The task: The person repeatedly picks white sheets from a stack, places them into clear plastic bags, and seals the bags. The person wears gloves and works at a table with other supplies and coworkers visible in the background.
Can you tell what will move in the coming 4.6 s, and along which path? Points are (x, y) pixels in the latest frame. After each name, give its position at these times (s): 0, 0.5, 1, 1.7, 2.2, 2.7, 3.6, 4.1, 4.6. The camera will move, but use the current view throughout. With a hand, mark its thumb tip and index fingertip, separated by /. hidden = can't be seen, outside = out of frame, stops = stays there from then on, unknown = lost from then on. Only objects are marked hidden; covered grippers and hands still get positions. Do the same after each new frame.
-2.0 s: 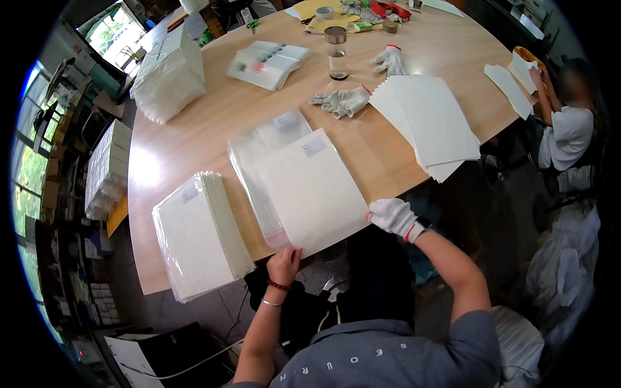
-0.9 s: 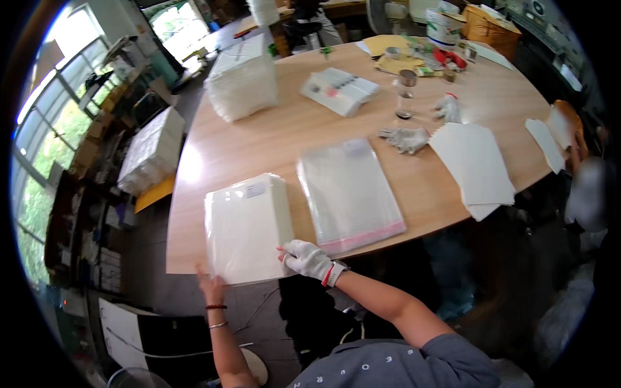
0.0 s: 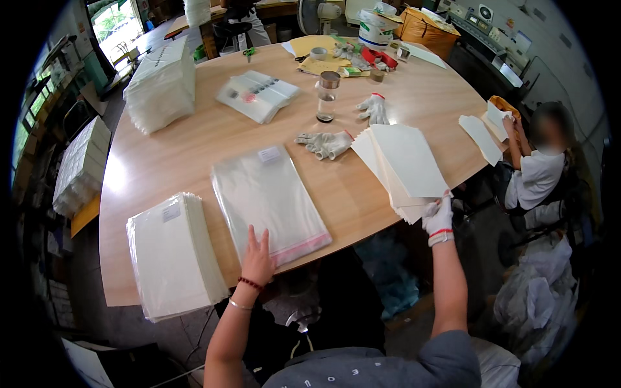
white sheet: (409, 161) (348, 256) (325, 261) (293, 222) (289, 219) (290, 220) (289, 227) (240, 244) (170, 253)
clear plastic bag: (270, 204) (253, 209) (250, 218) (289, 224) (283, 223) (287, 223) (290, 227) (238, 246) (169, 254)
left hand: (273, 255)/(268, 235) (256, 231)/(258, 228) (254, 236)/(256, 240) (322, 274)/(325, 270) (280, 285)/(289, 281) (269, 285)/(282, 287) (263, 279)/(260, 285) (217, 298)/(213, 288) (147, 304)/(132, 291)
right hand: (449, 189)/(440, 201) (411, 256)/(403, 254) (378, 281)/(374, 278) (335, 260)/(331, 262) (301, 284)/(300, 281) (437, 219)/(431, 222) (342, 247)/(349, 247) (298, 273)/(292, 265) (223, 273)/(220, 267)

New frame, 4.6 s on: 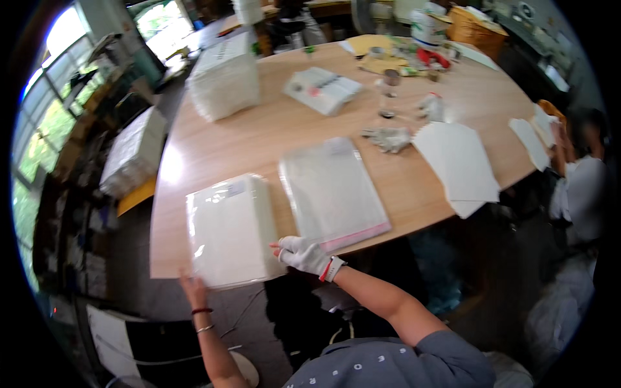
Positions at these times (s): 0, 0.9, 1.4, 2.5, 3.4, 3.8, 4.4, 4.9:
white sheet: (465, 162) (466, 157) (385, 266) (362, 230) (346, 213) (350, 212) (346, 215) (301, 224)
clear plastic bag: (333, 194) (333, 194) (326, 188) (353, 221) (345, 213) (352, 211) (349, 213) (301, 224)
left hand: (196, 280)/(181, 267) (320, 229)/(322, 220) (317, 220)/(317, 216) (374, 272)/(374, 266) (326, 273)/(336, 273) (317, 278)/(316, 267) (315, 266)/(311, 269) (272, 277)/(270, 273)
right hand: (283, 252)/(280, 247) (493, 184)/(489, 191) (440, 272)/(433, 266) (385, 274)/(382, 271) (403, 249)/(404, 250) (427, 260)/(427, 253) (397, 236)/(404, 238) (353, 258)/(348, 256)

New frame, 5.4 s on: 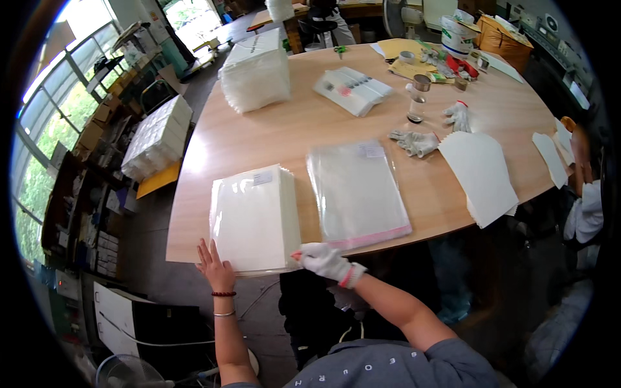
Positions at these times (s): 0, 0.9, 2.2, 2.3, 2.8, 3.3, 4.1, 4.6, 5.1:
white sheet: (482, 177) (482, 168) (407, 251) (412, 252) (389, 244) (377, 212) (375, 213) (372, 215) (372, 219)
clear plastic bag: (358, 193) (358, 193) (347, 188) (350, 191) (378, 221) (377, 211) (376, 213) (375, 214) (374, 219)
left hand: (223, 261)/(210, 244) (341, 234)/(342, 216) (344, 227)/(343, 230) (351, 233)/(353, 236) (387, 267)/(389, 264) (352, 269)/(359, 267) (336, 272)/(340, 268) (350, 267)/(344, 268) (344, 263)/(345, 262)
right hand: (306, 256)/(302, 258) (512, 198)/(506, 199) (443, 286)/(441, 283) (443, 285)/(440, 281) (409, 283)/(407, 284) (388, 272)/(384, 270) (475, 266)/(478, 268) (422, 249)/(423, 249) (417, 248)/(419, 239)

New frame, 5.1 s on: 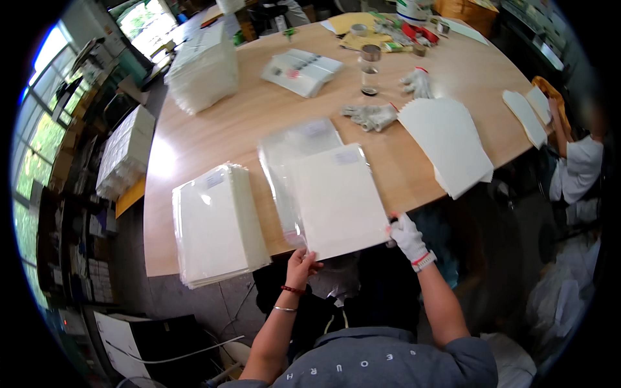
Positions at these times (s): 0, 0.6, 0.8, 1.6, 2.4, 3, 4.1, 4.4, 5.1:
white sheet: (339, 202) (212, 220) stops
clear plastic bag: (339, 202) (212, 220) stops
white sheet: (449, 145) (449, 145) (449, 145) (449, 145) (457, 141) (372, 227) (338, 191) stops
clear plastic bag: (283, 163) (283, 163) (283, 163) (283, 163) (314, 176) (311, 173) (337, 191) (334, 192) (340, 193)
left hand: (313, 252)/(315, 250) (186, 269)/(178, 257) (214, 255)/(200, 238) (245, 255)/(242, 241) (304, 205)/(305, 204) (295, 204)/(293, 202) (354, 252)/(352, 244) (320, 259)/(331, 258) (313, 262)/(324, 264)
right hand: (389, 228)/(391, 218) (243, 251)/(245, 250) (249, 251)/(249, 252) (476, 192)/(472, 194) (484, 171)/(481, 172) (421, 259)/(416, 255) (370, 234)/(365, 232) (333, 261)/(335, 261) (459, 246)/(461, 249)

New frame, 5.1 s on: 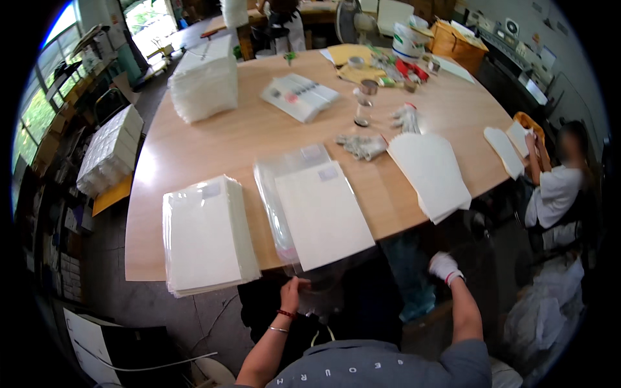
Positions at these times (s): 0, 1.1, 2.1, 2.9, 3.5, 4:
white sheet: (323, 214) (320, 220) (193, 237) stops
clear plastic bag: (323, 214) (321, 219) (192, 237) stops
white sheet: (434, 176) (434, 176) (434, 176) (434, 176) (439, 169) (350, 261)
clear plastic bag: (274, 179) (274, 179) (274, 179) (274, 179) (274, 179) (298, 190)
left hand: (295, 280)/(305, 282) (292, 272)/(294, 274) (165, 286)/(160, 275) (197, 263)/(188, 248) (296, 229)/(295, 224) (294, 224)/(294, 221)
right hand: (434, 265)/(435, 267) (375, 261)/(377, 266) (230, 265)/(230, 258) (445, 217)/(441, 217) (457, 196)/(456, 194) (405, 269)/(395, 263)

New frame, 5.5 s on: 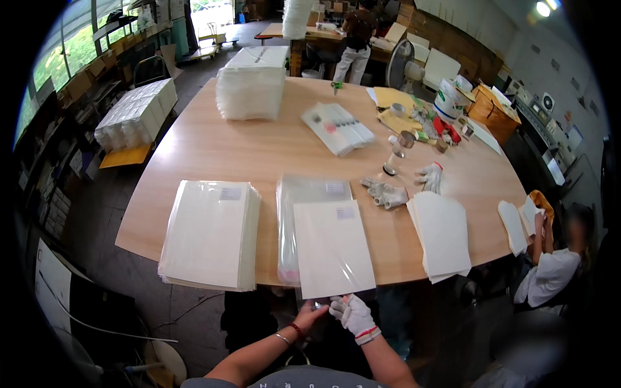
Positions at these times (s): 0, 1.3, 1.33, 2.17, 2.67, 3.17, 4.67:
white sheet: (333, 248) (329, 250) (331, 250) (324, 258) (206, 230) stops
clear plastic bag: (333, 248) (330, 250) (332, 250) (324, 258) (205, 230) stops
white sheet: (443, 234) (443, 234) (443, 234) (443, 234) (443, 234) (443, 234) (354, 284)
clear plastic bag: (296, 199) (296, 199) (296, 199) (296, 199) (296, 199) (296, 199) (318, 223)
left hand: (323, 304)/(323, 301) (294, 305)/(299, 298) (296, 306)/(299, 300) (291, 292)/(287, 281) (166, 265)/(158, 246) (200, 261)/(192, 242) (295, 246)/(292, 247)
right hand: (348, 296)/(342, 296) (371, 298)/(372, 293) (370, 297)/(371, 294) (353, 298)/(353, 289) (232, 273)/(232, 265) (392, 297)/(395, 297) (387, 328)/(385, 326)

